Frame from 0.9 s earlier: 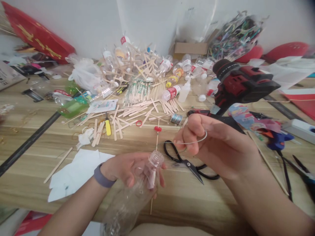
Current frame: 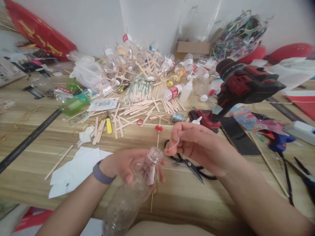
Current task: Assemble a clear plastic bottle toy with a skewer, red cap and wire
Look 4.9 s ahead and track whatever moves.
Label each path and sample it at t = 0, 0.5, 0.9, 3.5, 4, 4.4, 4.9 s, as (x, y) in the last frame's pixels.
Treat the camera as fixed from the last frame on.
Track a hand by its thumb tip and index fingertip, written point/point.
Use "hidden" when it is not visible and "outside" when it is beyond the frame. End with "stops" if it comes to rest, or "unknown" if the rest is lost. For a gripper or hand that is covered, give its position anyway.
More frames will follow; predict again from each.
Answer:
clear plastic bottle: (131, 195) (131, 179) (131, 180) (136, 163) (131, 167) (125, 175) (121, 175)
short bent metal wire: (173, 146) hidden hidden hidden hidden (175, 162) (175, 162)
left hand: (131, 187)/(164, 166) (140, 150)/(162, 145) (147, 157)/(164, 144) (148, 143)/(147, 150) (148, 143)/(148, 149) (147, 141)/(149, 147) (144, 144)/(149, 135)
right hand: (174, 134)/(177, 141) (165, 139)/(155, 138) (164, 141)/(163, 146) (151, 94)/(154, 92) unknown

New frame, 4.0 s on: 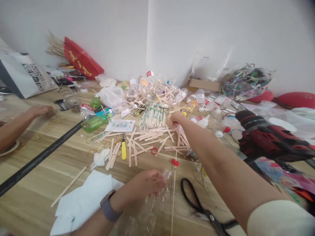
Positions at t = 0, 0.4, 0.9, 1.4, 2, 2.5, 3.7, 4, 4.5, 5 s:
clear plastic bottle: (145, 210) (139, 221) (135, 221) outside outside outside outside stops
short bent metal wire: hidden (198, 215) (198, 215) (190, 222) hidden hidden (178, 209) (178, 209) (178, 203) (178, 203)
long plain wooden skewer: hidden hidden (159, 138) outside outside (249, 232) outside outside outside outside
left hand: (166, 181)/(163, 187) (166, 180)/(165, 185) (164, 183)/(166, 169) (166, 194)/(168, 184) (174, 196)/(176, 187) (179, 206)/(172, 211) (176, 199)/(168, 202) (175, 197)/(167, 200) (173, 194)/(165, 196) (172, 192)/(165, 195)

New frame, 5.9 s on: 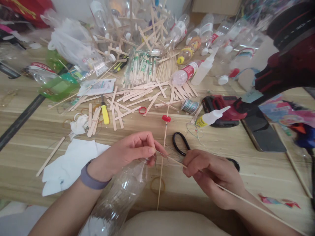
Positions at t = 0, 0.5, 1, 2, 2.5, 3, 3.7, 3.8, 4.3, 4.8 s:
clear plastic bottle: (118, 198) (117, 198) (117, 198) (124, 208) (121, 215) (123, 204) (123, 203) (125, 201) (133, 199) (143, 198)
long plain wooden skewer: (229, 192) (229, 192) (229, 192) (194, 194) (189, 195) (191, 189) (185, 187) (185, 186) (230, 173) (204, 183)
left hand: (158, 149)/(150, 152) (158, 149)/(150, 153) (158, 149)/(151, 153) (165, 146)/(158, 146) (160, 145)/(157, 145) (155, 135)/(153, 135) (153, 133)/(151, 135) (152, 131)/(150, 132) (153, 129)/(151, 131) (149, 126)/(151, 130)
right hand: (194, 169)/(190, 179) (193, 169)/(189, 179) (194, 167)/(189, 176) (157, 144)/(157, 136) (146, 149)/(155, 117) (155, 150)/(155, 133) (153, 153)/(154, 136) (159, 157)/(156, 144) (182, 148)/(179, 149) (162, 151)/(166, 144)

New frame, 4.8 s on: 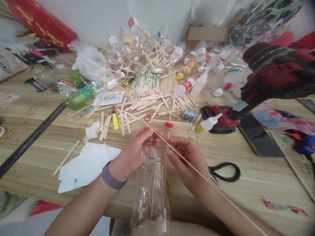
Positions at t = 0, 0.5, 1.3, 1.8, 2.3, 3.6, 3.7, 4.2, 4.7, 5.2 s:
clear plastic bottle: (151, 191) (152, 193) (158, 190) (158, 191) (158, 192) (160, 193) (159, 193) (160, 192) (159, 190) (157, 186)
long plain wooden skewer: (203, 177) (201, 179) (219, 164) (214, 173) (210, 175) (200, 179) (201, 179) (200, 178) (203, 174) (200, 171)
left hand: (155, 130)/(156, 134) (159, 133)/(158, 136) (157, 130)/(155, 134) (157, 131)/(154, 134) (159, 132)/(157, 138) (160, 135)/(160, 139) (160, 135)/(160, 140) (159, 133)/(158, 137) (157, 131)/(157, 136) (151, 128)/(152, 132)
right hand: (167, 151)/(169, 145) (166, 148)/(167, 140) (174, 145)/(169, 143) (169, 145)/(166, 128) (164, 146)/(165, 152) (164, 145)/(160, 139) (163, 146)/(161, 142) (168, 151)/(170, 149) (171, 149)/(172, 151) (175, 151)/(174, 155)

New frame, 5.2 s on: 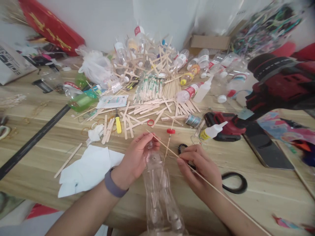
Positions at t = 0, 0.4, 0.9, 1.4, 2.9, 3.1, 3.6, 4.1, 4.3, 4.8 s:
clear plastic bottle: (161, 195) (157, 190) (155, 187) (155, 187) (159, 188) (158, 188) (160, 188) (156, 188) stops
long plain wooden skewer: (207, 182) (203, 177) (199, 176) (198, 175) (193, 176) stops
left hand: (155, 134)/(156, 138) (152, 131)/(151, 135) stops
right hand: (180, 158)/(178, 163) (183, 160)/(181, 165) (184, 162)/(179, 165) (184, 162)/(180, 166) (184, 165)/(179, 169) (184, 166)/(180, 170) (183, 166)/(179, 170) (184, 167)/(180, 172) stops

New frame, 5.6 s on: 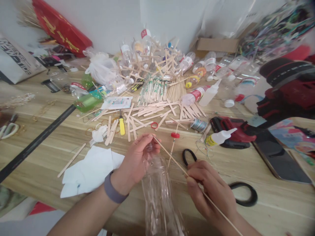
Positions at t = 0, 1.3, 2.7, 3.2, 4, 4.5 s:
clear plastic bottle: (158, 197) (157, 195) (177, 202) (126, 162) (142, 193) (143, 203)
long plain wooden skewer: (198, 186) (197, 185) (250, 187) (252, 182) (255, 175) (236, 171)
left hand: (155, 135)/(155, 139) (153, 135)/(154, 138) (174, 174)/(185, 162) (136, 155)/(150, 137) (155, 204)/(172, 177) (149, 213)/(174, 185)
right hand: (189, 177)/(186, 181) (190, 178)/(185, 181) (218, 162)/(213, 172) unknown

